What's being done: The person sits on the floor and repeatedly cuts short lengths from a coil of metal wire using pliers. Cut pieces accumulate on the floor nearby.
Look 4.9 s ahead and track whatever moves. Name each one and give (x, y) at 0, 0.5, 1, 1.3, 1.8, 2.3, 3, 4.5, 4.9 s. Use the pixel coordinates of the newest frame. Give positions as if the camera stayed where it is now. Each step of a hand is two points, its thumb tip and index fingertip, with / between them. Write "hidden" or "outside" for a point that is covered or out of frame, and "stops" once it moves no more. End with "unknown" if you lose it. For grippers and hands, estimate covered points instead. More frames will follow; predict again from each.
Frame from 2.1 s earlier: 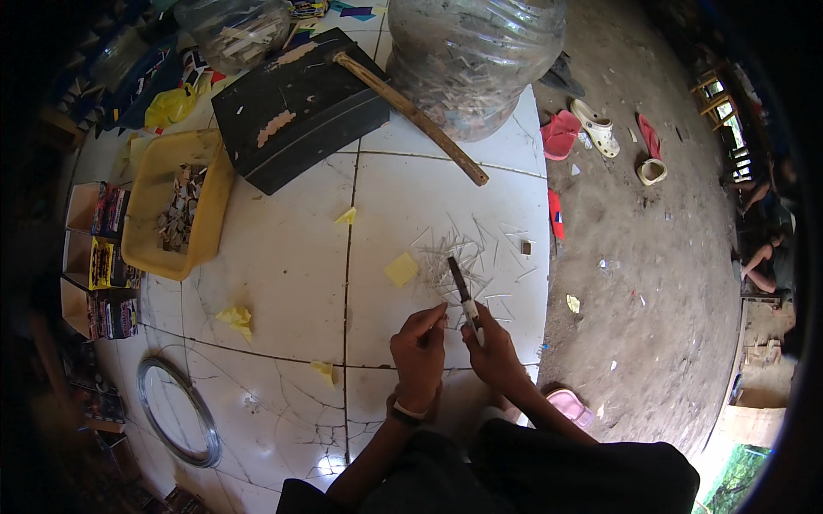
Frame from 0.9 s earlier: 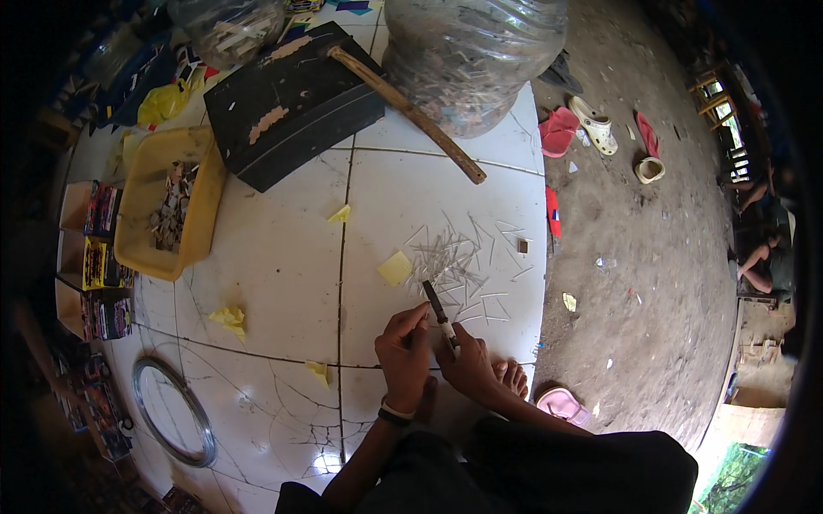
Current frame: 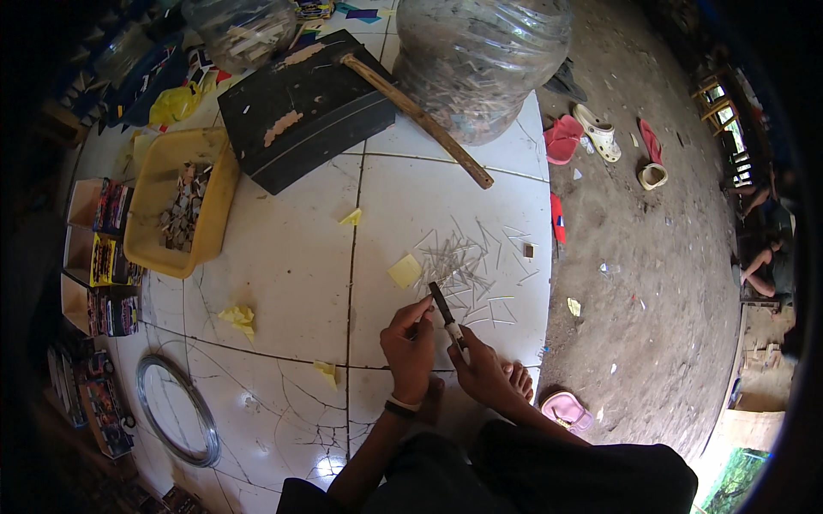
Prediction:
cutting pliers with dark jaws and white band: (450, 323) (459, 313) (453, 321) (455, 321) (455, 321) (458, 311) (459, 308) (454, 313) (448, 323)

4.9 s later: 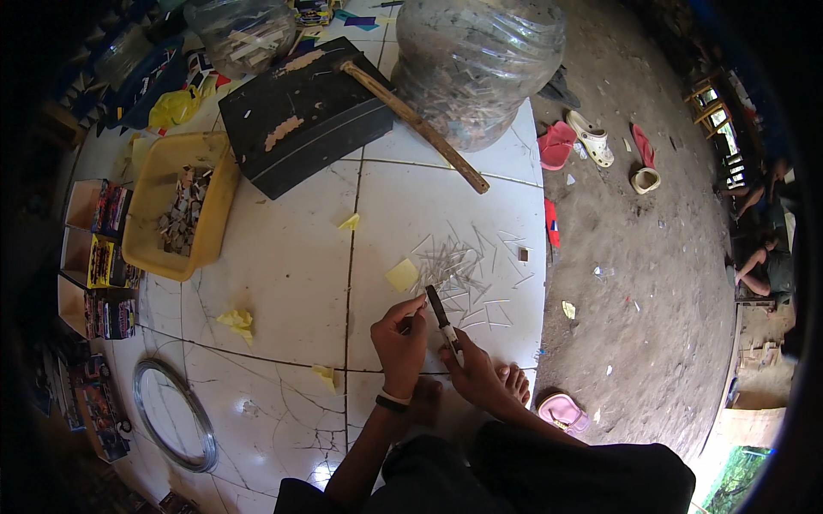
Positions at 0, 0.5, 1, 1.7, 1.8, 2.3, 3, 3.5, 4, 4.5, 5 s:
cutting pliers with dark jaws and white band: (445, 326) (460, 311) (441, 331) (444, 330) (443, 329) (449, 324) (470, 310) (449, 328) stops
thin metal wire strand: (423, 302) (436, 312) (425, 316) (430, 315) (428, 315) (424, 303) (449, 306) (432, 313) (434, 312) (434, 309) (428, 301)
left hand: (420, 313)/(422, 297) (429, 321)/(433, 307) (423, 323)/(424, 311) (426, 323)/(428, 311) (425, 323)/(428, 310) (423, 310)/(423, 298) (447, 312)/(448, 300) (433, 319)/(432, 307) (435, 319)/(435, 309) (433, 318)/(434, 306) (428, 308)/(428, 296)
right hand: (443, 351)/(448, 329) (454, 340)/(460, 320) (444, 358)/(447, 329) (443, 356)/(449, 345) (442, 353)/(449, 342) (449, 352)/(455, 325) (468, 344)/(476, 311) (452, 357)/(455, 325) (442, 362)/(451, 343) (443, 350)/(451, 342) (446, 353)/(451, 331)

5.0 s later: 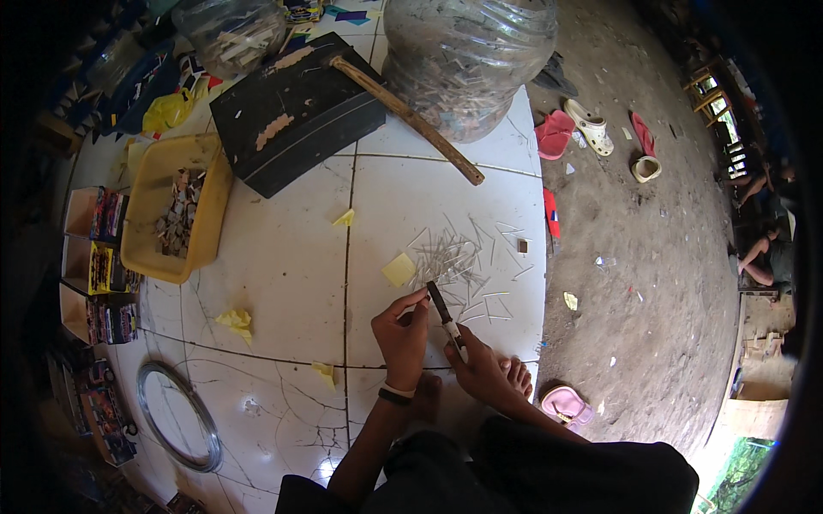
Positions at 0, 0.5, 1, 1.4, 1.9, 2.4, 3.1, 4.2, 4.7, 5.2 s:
cutting pliers with dark jaws and white band: (447, 321) (453, 310) (447, 321) (446, 321) (449, 322) (441, 325) (505, 301) (451, 322) (452, 324) (449, 313)
thin metal wire strand: (426, 296) (431, 308) (430, 306) (430, 305) (434, 306) (418, 297) (486, 282) (435, 311) (438, 310) (429, 299)
left hand: (426, 303)/(426, 290) (428, 314)/(430, 303) (428, 313)/(429, 301) (428, 313)/(429, 301) (429, 314)/(432, 302) (418, 302)/(418, 292) (476, 290)/(478, 279) (434, 325)/(437, 302) (436, 326)/(439, 303) (427, 314)/(428, 291)
right hand: (446, 348)/(450, 326) (452, 338)/(457, 315) (446, 348)/(450, 319) (445, 347)/(449, 318) (444, 348)/(452, 339) (440, 354)/(445, 325) (487, 327)/(494, 309) (451, 349)/(456, 317) (445, 351)/(453, 342) (446, 340)/(452, 323)

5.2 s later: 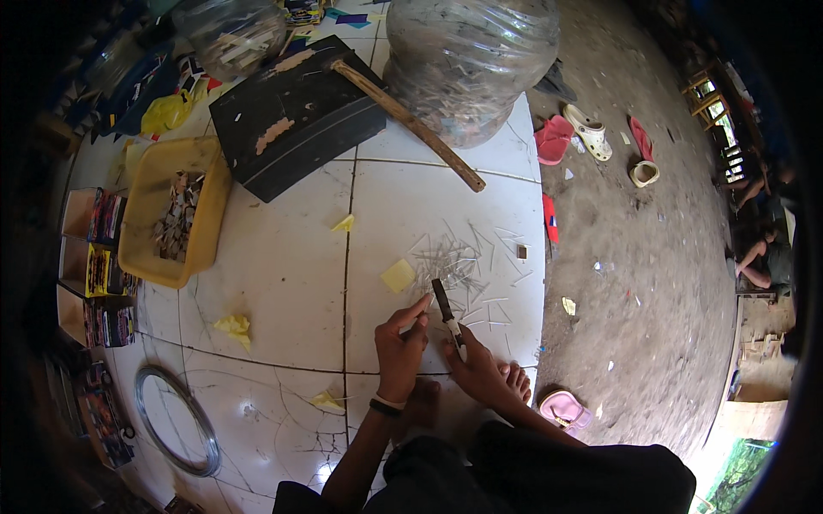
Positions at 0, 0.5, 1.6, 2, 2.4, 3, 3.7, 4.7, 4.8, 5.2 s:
cutting pliers with dark jaws and white band: (449, 319) (469, 313) (445, 334) (447, 331) (449, 328) (449, 328) (466, 311) (445, 328) stops
thin metal wire strand: (428, 305) (452, 299) (430, 319) (433, 315) (435, 312) (429, 303) (441, 305) (430, 309) stops
left hand: (427, 320)/(428, 297) (448, 309)/(451, 291) (431, 325)/(431, 310) (435, 321)/(435, 308) (436, 319)/(436, 306) (429, 309)/(430, 298) (439, 309)/(441, 299) (430, 315)/(430, 306) stops
right hand: (446, 346)/(452, 329) (460, 337)/(468, 324) (448, 359)/(449, 326) (441, 359)/(450, 338) (443, 351)/(454, 340) (449, 354)/(454, 328) (456, 340)/(465, 321) (444, 353)/(449, 324) stops

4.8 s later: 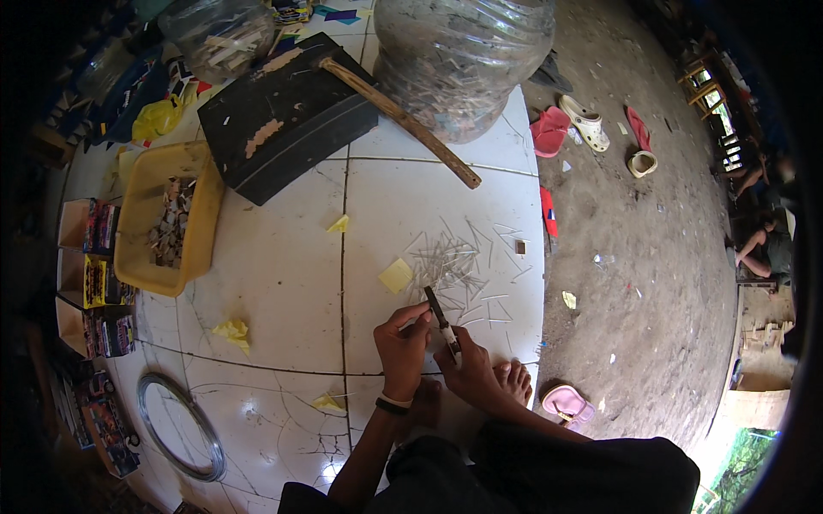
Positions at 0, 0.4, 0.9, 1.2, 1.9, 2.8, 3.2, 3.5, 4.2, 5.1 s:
cutting pliers with dark jaws and white band: (445, 326) (444, 327) (445, 327) (449, 316) (459, 313) (485, 300) (450, 320) (451, 322) (449, 325) (454, 319)
thin metal wire strand: (428, 308) (427, 310) (430, 311) (426, 308) (434, 298) (462, 308) (434, 315) (434, 316) (431, 313) (427, 312)
left hand: (429, 315)/(428, 305) (428, 318)/(429, 305) (431, 318)/(430, 309) (425, 316)/(425, 308) (433, 304)/(434, 295) (459, 315)/(461, 301) (432, 327)/(434, 311) (432, 326)/(433, 311) stops
right hand: (443, 354)/(447, 327) (445, 350)/(449, 327) (440, 354)/(448, 341) (447, 345)/(453, 329) (454, 341)/(462, 321) (472, 326)/(479, 310) (450, 344)/(455, 320) (451, 348)/(455, 321) (452, 350)/(454, 322) (450, 347)/(454, 336)

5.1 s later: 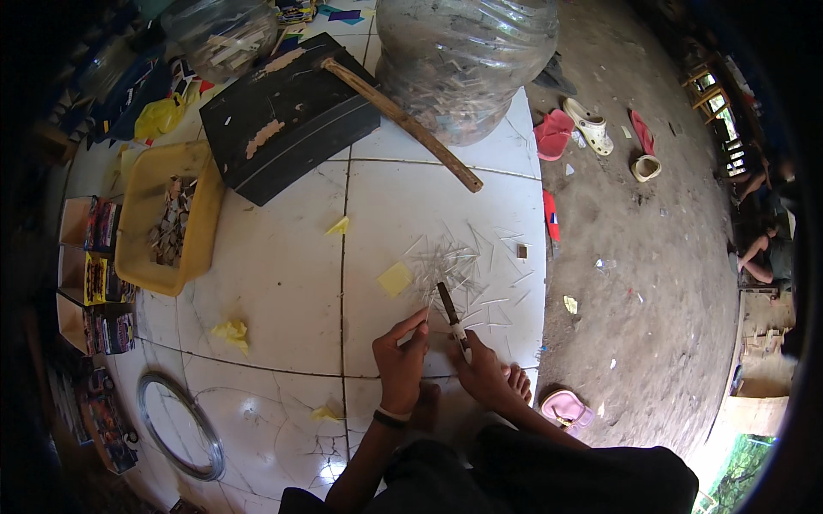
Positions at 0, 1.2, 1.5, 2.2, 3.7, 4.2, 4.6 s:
cutting pliers with dark jaws and white band: (454, 323) (438, 333) (437, 332) (443, 332) (446, 320) stops
thin metal wire strand: (427, 315) (421, 317) (421, 317) (426, 319) (424, 325) (424, 328) (421, 332)
left hand: (427, 328)/(427, 312) (421, 324)/(422, 314) (421, 324)/(422, 312) (424, 324)/(425, 316) (421, 334)/(422, 323) (419, 338)/(421, 327) (417, 341)/(419, 329)
right hand: (450, 351)/(454, 339) (439, 360)/(443, 331) (438, 359)/(443, 329) (437, 360)/(443, 346) (445, 351)/(450, 319) (445, 356)/(450, 331) (445, 351)/(450, 332)

